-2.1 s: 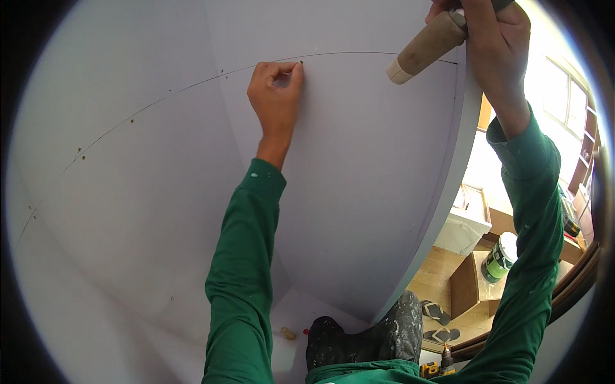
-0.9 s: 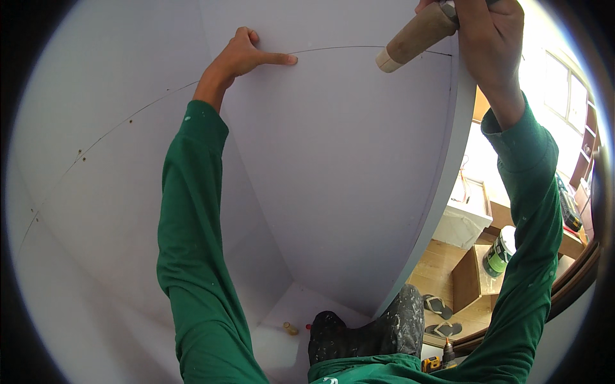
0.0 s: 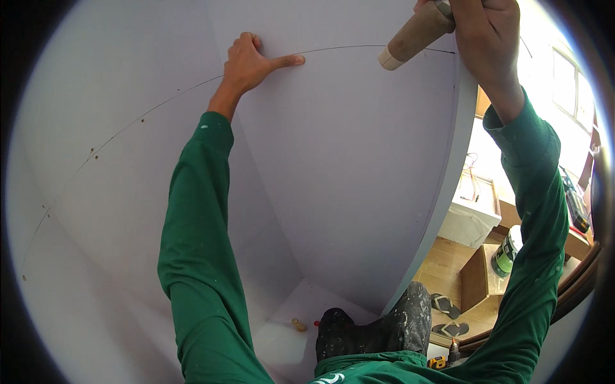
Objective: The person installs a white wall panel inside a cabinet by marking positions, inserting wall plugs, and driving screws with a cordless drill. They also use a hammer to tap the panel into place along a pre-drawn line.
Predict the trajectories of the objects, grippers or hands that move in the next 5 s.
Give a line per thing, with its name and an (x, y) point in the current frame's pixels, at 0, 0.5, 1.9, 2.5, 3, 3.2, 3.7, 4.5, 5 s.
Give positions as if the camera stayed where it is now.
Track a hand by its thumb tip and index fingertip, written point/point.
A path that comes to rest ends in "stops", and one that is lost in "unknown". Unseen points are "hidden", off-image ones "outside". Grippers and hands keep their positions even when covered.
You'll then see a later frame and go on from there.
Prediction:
metal file with wooden handle: (446, 11) (440, 13) outside outside outside outside outside (529, 297) (456, 325)
small clear plastic plug: hidden (300, 61) (283, 72) (283, 72) (283, 72) (283, 72) (283, 72) (281, 67) (289, 66)
left hand: (299, 63)/(260, 48) (297, 63)/(261, 50) (291, 80)/(269, 70) (285, 82)/(264, 75) (286, 81)/(265, 72) (287, 78)/(264, 70) (286, 78)/(264, 69) (302, 59)/(291, 52) (294, 67)/(288, 67)
right hand: outside outside/(434, 0) (241, 29)/(262, 32) (247, 38)/(261, 35) (247, 32)/(261, 30) (248, 32)/(262, 31) (243, 35)/(257, 31) (535, 280)/(522, 288) (445, 331)/(440, 345)

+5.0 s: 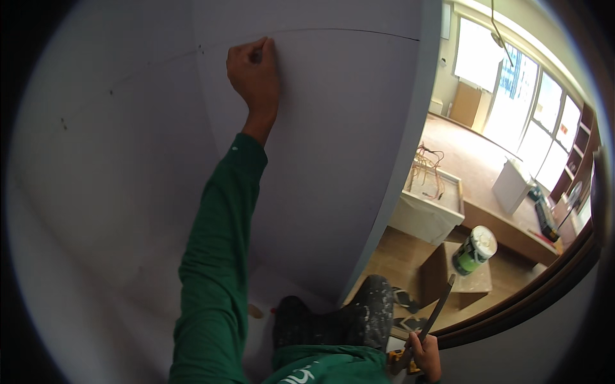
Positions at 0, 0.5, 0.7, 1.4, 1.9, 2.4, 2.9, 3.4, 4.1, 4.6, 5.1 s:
metal file with wooden handle: (427, 328) (410, 330) (406, 329) (362, 358) stops
yellow and black cordless drill: (404, 362) (404, 362) (404, 362) (404, 362) (409, 357) (443, 341) (414, 316) (431, 310) (407, 321) (358, 324) (224, 207)
left hand: (272, 41)/(266, 41) (274, 36)/(267, 41) (279, 36)/(271, 43) (308, 284)/(310, 280) (321, 310)/(321, 312) (400, 357)/(406, 321) (406, 333)/(417, 307) (417, 328)/(434, 298) (400, 336)/(411, 312) (364, 338)/(374, 322) (214, 212)/(236, 165)
right hand: (413, 334)/(407, 347) (394, 340)/(393, 347) (391, 338)/(392, 346) (358, 363)/(369, 355) (405, 363)/(419, 356) (436, 351)/(457, 340) (419, 317)/(424, 308) (435, 288)/(418, 281) (423, 304)/(416, 304) (428, 299)/(424, 312) (445, 250)/(442, 271)

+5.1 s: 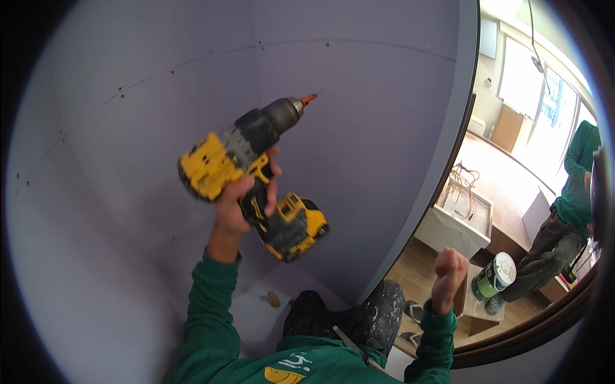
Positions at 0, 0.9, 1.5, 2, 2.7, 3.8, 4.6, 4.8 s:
yellow and black cordless drill: (252, 173) (256, 100) (258, 93) (257, 92) (256, 89) (257, 89) (245, 90) (205, 133)
left hand: (245, 176)/(268, 146) (260, 85)/(281, 78) (265, 79)/(283, 74) (264, 79)/(283, 74) (268, 76)/(279, 73) (268, 73)/(281, 72) (252, 80)/(263, 76) (202, 124)/(219, 110)
right hand: (451, 251)/(447, 273) (394, 226)/(414, 251) (395, 223)/(415, 249) unknown

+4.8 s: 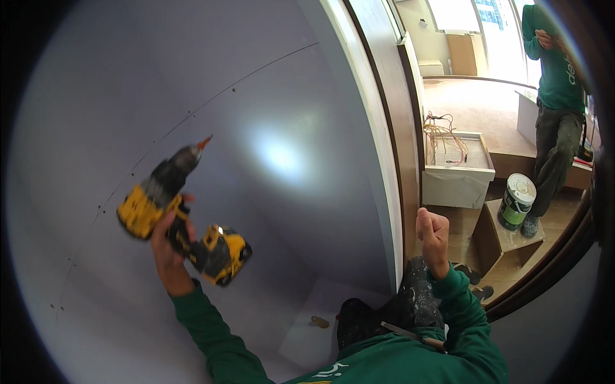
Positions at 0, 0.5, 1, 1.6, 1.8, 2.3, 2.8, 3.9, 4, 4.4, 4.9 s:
yellow and black cordless drill: (175, 215) (364, 290) (489, 301) (472, 335) (465, 341) (471, 340) (477, 313) stops
small clear plastic plug: hidden hidden hidden hidden hidden hidden (444, 302) hidden hidden (400, 288) (352, 250)
left hand: (167, 211)/(177, 190) (374, 310)/(377, 274) (478, 319)/(486, 277) (409, 307)/(410, 286) (396, 312)/(397, 294) (402, 311)/(404, 294) (438, 312)/(444, 299) (397, 308)/(397, 304) (400, 307)/(400, 304) (398, 294)/(397, 286) (349, 252)/(345, 250)
right hand: (423, 209)/(426, 235) (514, 274)/(484, 292) (506, 265)/(496, 270) (477, 321)/(477, 327) (469, 327)/(469, 333) (478, 321)/(480, 329) (485, 285)/(458, 286) (415, 290)/(416, 288) (415, 289)/(417, 288) (405, 288)/(401, 292) (398, 286)/(395, 288)

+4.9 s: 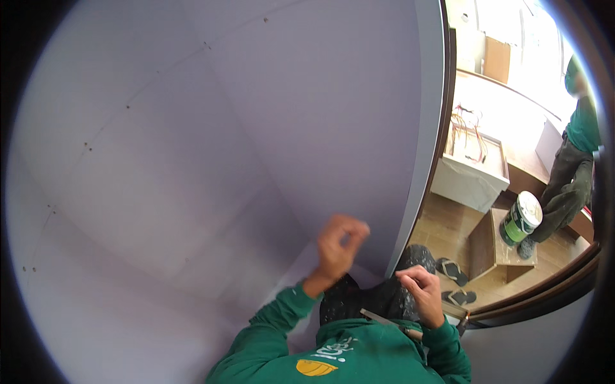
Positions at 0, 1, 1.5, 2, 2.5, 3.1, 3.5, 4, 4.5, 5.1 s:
small clear plastic plug: (367, 228) (267, 22) (268, 22) (269, 23) (268, 21) (266, 20) (267, 20) stops
left hand: (363, 229)/(360, 227) (268, 23)/(236, 27) (268, 23)/(233, 24) (264, 22)/(230, 7) (265, 23)/(238, 11) (265, 22)/(242, 11) (264, 16)/(249, 10) (268, 24)/(264, 21) (268, 24)/(253, 24) (271, 22)/(254, 20)
right hand: (403, 277)/(399, 277) (438, 274)/(433, 274) (440, 270)/(435, 271) (431, 266)/(428, 265) stops

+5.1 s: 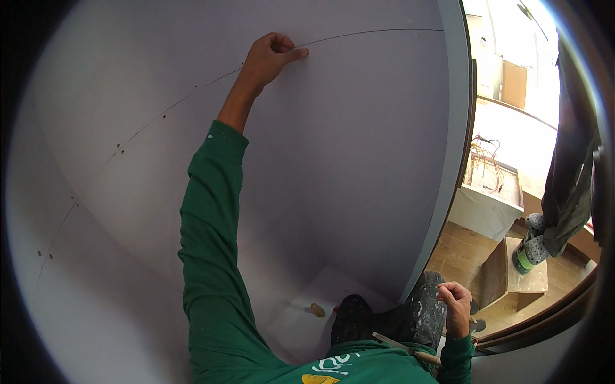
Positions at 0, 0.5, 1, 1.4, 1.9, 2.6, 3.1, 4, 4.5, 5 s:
left hand: (307, 53)/(291, 49) (302, 55)/(292, 54) (300, 54)/(290, 55) (301, 54)/(292, 54) (301, 55)/(291, 54) (302, 51)/(292, 50) (294, 53)/(289, 57) (303, 55)/(289, 54) (302, 46)/(296, 40) (302, 44)/(299, 42)
right hand: (442, 289)/(440, 289) (446, 290)/(443, 289) (443, 288)/(441, 288) (445, 288)/(442, 288) (445, 288)/(442, 289) (440, 289)/(437, 289) (442, 290)/(439, 290) (455, 294)/(452, 294) stops

